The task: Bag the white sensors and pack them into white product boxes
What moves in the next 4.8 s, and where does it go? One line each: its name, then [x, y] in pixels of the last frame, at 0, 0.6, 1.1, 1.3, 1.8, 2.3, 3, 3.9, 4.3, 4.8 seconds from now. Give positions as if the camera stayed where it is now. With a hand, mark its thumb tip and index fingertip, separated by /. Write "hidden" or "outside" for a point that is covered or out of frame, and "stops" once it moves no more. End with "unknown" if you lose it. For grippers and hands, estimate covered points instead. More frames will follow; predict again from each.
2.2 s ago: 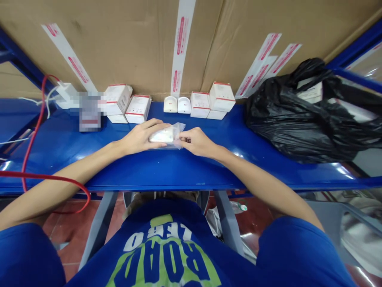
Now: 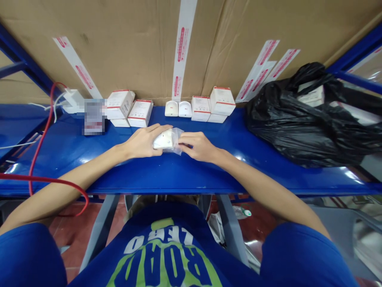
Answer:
cream-white sensor: [164, 141] [174, 141] [181, 142] [189, 143] [189, 138] [165, 102] [158, 108] stops
clear plastic bag: [167, 140] [162, 141] [161, 141] [160, 141] [161, 142] [162, 143] [162, 143] [170, 139] [170, 131] [172, 139]
left hand: [160, 149]/[171, 128] [147, 147]/[164, 126] [157, 144]/[159, 133] [156, 146]/[159, 134] [156, 147]/[159, 134] [156, 149]/[160, 135] [157, 149]/[160, 134] [159, 128]/[158, 131] [153, 120]/[145, 128] [161, 126]/[152, 126]
right hand: [176, 146]/[178, 152] [191, 143]/[192, 147] [184, 148]/[174, 131] [191, 146]/[176, 134] [185, 153]/[178, 128] [161, 120]/[157, 97] [156, 111]/[154, 99] [182, 125]/[189, 136] [178, 123]/[181, 128] [180, 120]/[179, 132]

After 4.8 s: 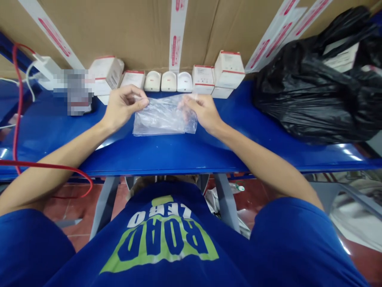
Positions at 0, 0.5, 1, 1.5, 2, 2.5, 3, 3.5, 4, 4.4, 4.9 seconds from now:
clear plastic bag: [168, 115] [168, 110] [169, 107] [169, 111] [167, 109] [165, 108] [163, 106] [163, 99] [160, 110] [162, 117] [161, 120]
left hand: [154, 97]/[144, 100] [146, 93]/[140, 106] [152, 90]/[143, 104] [154, 101]/[147, 103] [150, 96]/[143, 100] [151, 93]/[144, 103] [152, 94]/[143, 100] [151, 99]/[141, 96] [141, 117]/[139, 88] [156, 115]/[160, 109] [161, 125]/[163, 113]
right hand: [177, 89]/[176, 106] [179, 85]/[181, 109] [182, 84]/[176, 103] [180, 82]/[177, 105] [180, 92]/[184, 103] [172, 94]/[182, 107] [168, 100]/[176, 107] [177, 94]/[183, 105] [171, 107]/[181, 114] [169, 111]/[179, 119] [162, 130]/[160, 112]

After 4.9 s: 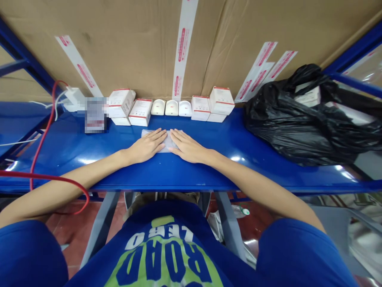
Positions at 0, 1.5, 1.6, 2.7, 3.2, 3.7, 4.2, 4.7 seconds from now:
white and red product box: [201, 108] [203, 128] [208, 138] [167, 137] [165, 130] [164, 129] [169, 137] [149, 106]
left hand: [165, 145]/[168, 135] [162, 148]/[167, 134] [163, 148]/[167, 134] [167, 144]/[169, 126] [165, 142]/[165, 121] [164, 142]/[164, 119] [167, 150]/[169, 127] [155, 118]/[146, 91]
right hand: [166, 150]/[165, 133] [200, 123]/[186, 120] [206, 133]/[193, 126] [173, 148]/[171, 122] [187, 133]/[179, 125] [178, 136]/[169, 131] [176, 142]/[174, 144] [215, 97]/[222, 109]

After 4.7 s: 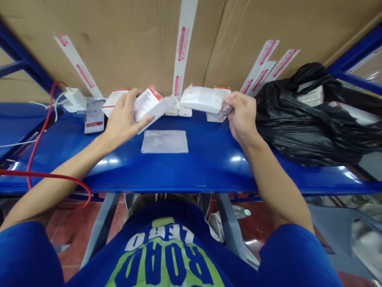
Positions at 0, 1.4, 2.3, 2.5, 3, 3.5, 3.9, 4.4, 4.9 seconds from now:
white and red product box: [147, 107] [137, 103] stops
white sensor: [202, 100] [167, 135] [165, 137] [166, 138] [168, 137] [167, 136] [169, 136] [186, 135] [187, 136]
clear plastic bag: [206, 101] [170, 134] [170, 137] [169, 139] [171, 138] [170, 137] [167, 138] [164, 138] [168, 140]
left hand: [154, 119]/[145, 91] [165, 124]/[167, 115] [167, 144]/[169, 131] [167, 144]/[169, 131] [169, 145]/[171, 130] [164, 150]/[172, 128] [151, 146]/[166, 125] [149, 146]/[163, 128] [163, 149]/[170, 137]
right hand: [215, 97]/[222, 109] [181, 131]/[185, 136] [181, 134]/[181, 137] [185, 138]/[182, 140] [181, 144]/[182, 146] [184, 142]/[185, 146] [186, 141]/[188, 145] [197, 130]/[192, 127] [198, 138]/[181, 131]

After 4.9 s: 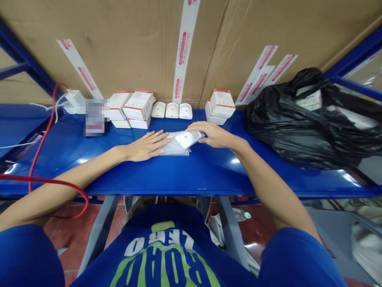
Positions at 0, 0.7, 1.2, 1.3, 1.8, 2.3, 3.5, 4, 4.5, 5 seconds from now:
white sensor: [188, 139] [197, 135] [199, 121] [197, 117] [199, 112] stops
clear plastic bag: [169, 143] [170, 143] [170, 143] [170, 143] [169, 142] [170, 143] [170, 138] [172, 137] stops
left hand: [164, 151]/[171, 139] [159, 153]/[167, 140] [161, 155]/[169, 140] [161, 155]/[170, 141] [161, 142]/[164, 136] [162, 141]/[162, 132] [160, 131]/[154, 133] [158, 129]/[154, 131] [154, 119]/[150, 128] [158, 118]/[156, 132]
right hand: [198, 141]/[182, 134] [197, 139]/[184, 130] [198, 129]/[193, 124] [198, 125]/[191, 122] [185, 124]/[178, 123] [182, 134]/[183, 138] [183, 119]/[186, 138] [180, 124]/[189, 136] [183, 116]/[186, 138] [180, 120]/[179, 131]

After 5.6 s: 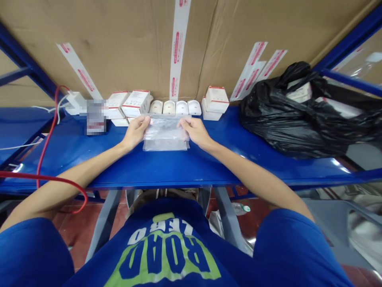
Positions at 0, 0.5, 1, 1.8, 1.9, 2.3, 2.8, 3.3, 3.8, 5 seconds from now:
clear plastic bag: [167, 128] [168, 128] [169, 132] [167, 130] [167, 130] [167, 128] [165, 124] [166, 130] [166, 129] [167, 140]
left hand: [155, 116]/[146, 128] [155, 116]/[151, 126] [158, 119]/[152, 130] [161, 125]/[154, 131] [161, 126]/[154, 131] [156, 118]/[150, 126] [154, 118]/[148, 125] [157, 120]/[149, 127] [154, 120]/[149, 128] [163, 143]/[165, 132]
right hand: [177, 121]/[177, 129] [172, 122]/[175, 128] [177, 122]/[178, 128] [181, 111]/[178, 128] [180, 111]/[178, 128] [171, 121]/[175, 129] [171, 126]/[175, 129] [178, 122]/[186, 128] [179, 125]/[185, 126] [164, 149]/[166, 133]

